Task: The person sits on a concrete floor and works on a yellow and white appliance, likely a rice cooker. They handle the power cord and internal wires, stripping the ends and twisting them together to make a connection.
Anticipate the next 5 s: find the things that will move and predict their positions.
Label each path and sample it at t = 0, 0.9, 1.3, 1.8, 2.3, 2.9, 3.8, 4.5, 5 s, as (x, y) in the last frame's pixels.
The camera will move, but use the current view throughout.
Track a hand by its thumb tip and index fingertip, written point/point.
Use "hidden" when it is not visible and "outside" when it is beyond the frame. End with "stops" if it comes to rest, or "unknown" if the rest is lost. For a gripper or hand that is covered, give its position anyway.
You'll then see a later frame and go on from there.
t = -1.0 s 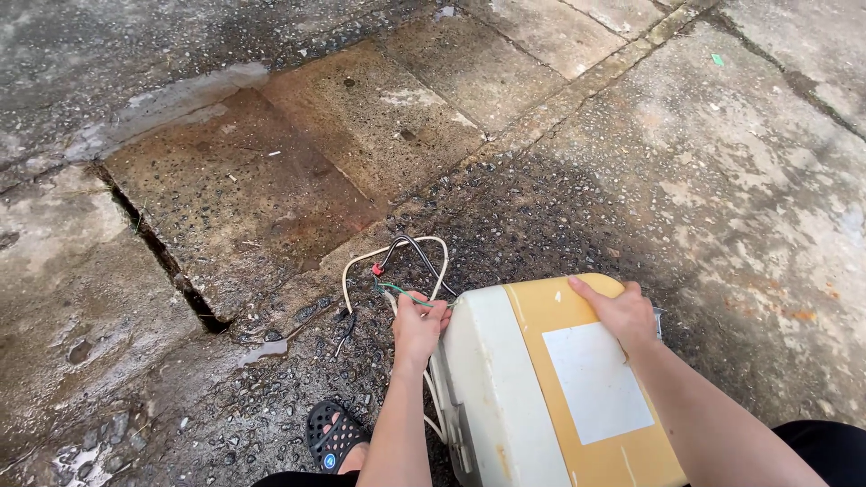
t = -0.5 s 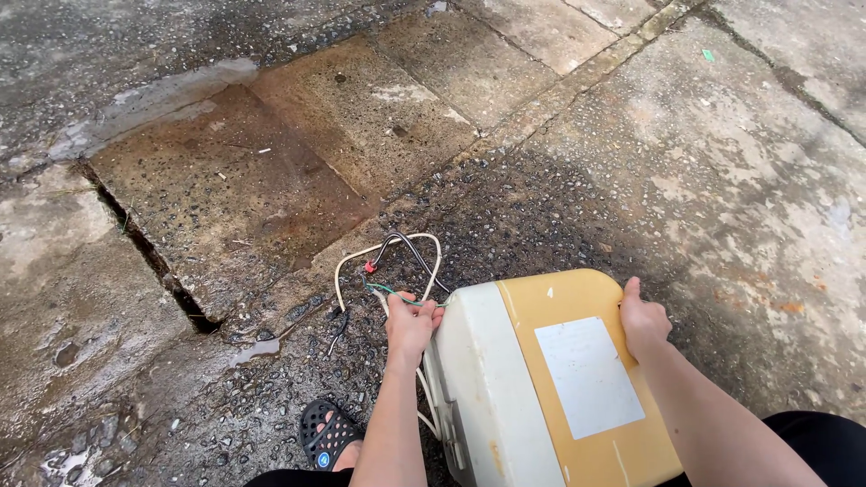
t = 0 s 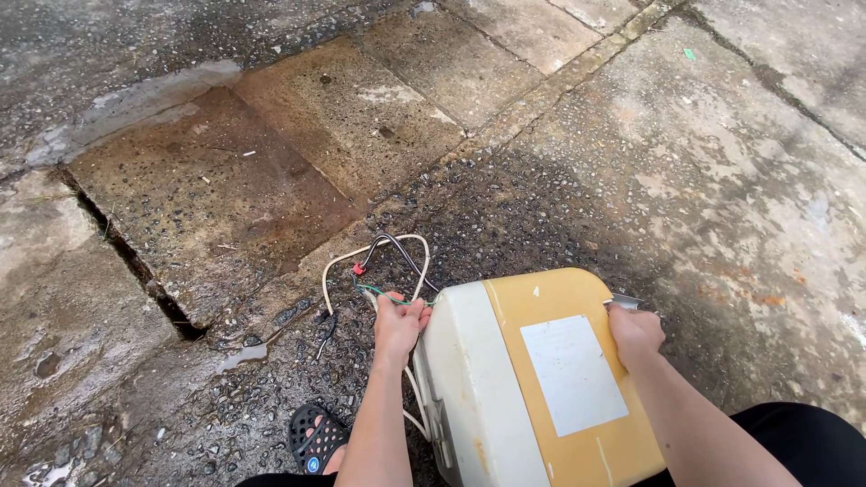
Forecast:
thin green wire: (383, 295) (393, 288) (397, 285) (403, 282) (400, 284) (415, 286) (410, 293) (390, 296) hidden
left hand: (418, 301)/(405, 300) (425, 296)/(411, 296) (433, 297)/(418, 296) (431, 296)/(435, 293) (435, 293)/(436, 294) (441, 291)/(435, 289) (433, 291)/(433, 296) (400, 293)/(403, 294) (419, 299)/(417, 299)
right hand: (607, 311)/(618, 317) (611, 311)/(620, 328) (614, 305)/(610, 317) (622, 299)/(604, 319) (616, 305)/(609, 321) (616, 305)/(611, 322) (613, 330)/(604, 331) (623, 335)/(605, 325) (613, 331)/(598, 333)

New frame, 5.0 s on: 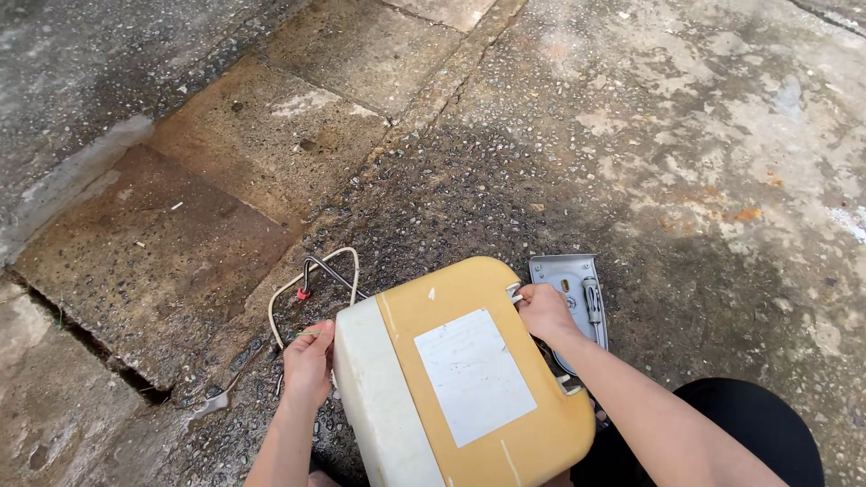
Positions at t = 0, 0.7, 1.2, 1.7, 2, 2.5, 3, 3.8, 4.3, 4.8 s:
thin green wire: hidden hidden hidden hidden hidden hidden (285, 346) (331, 311) (388, 266) (449, 288)
left hand: (331, 325)/(331, 324) (325, 325)/(332, 336) (327, 317)/(338, 330) (327, 328)/(341, 325) (339, 326)/(355, 332) (315, 334)/(330, 334) (283, 358)/(287, 335) (284, 358)/(315, 315) (359, 318)/(369, 311) (414, 325)/(420, 334)
right hand: (533, 308)/(519, 313) (517, 285)/(515, 281) (514, 289)/(512, 284) (323, 351)/(322, 347) (335, 338)/(332, 338) (322, 334)/(327, 335) (318, 337)/(324, 336) (350, 299)/(337, 290) (364, 451)/(373, 407) (417, 321)/(413, 344)

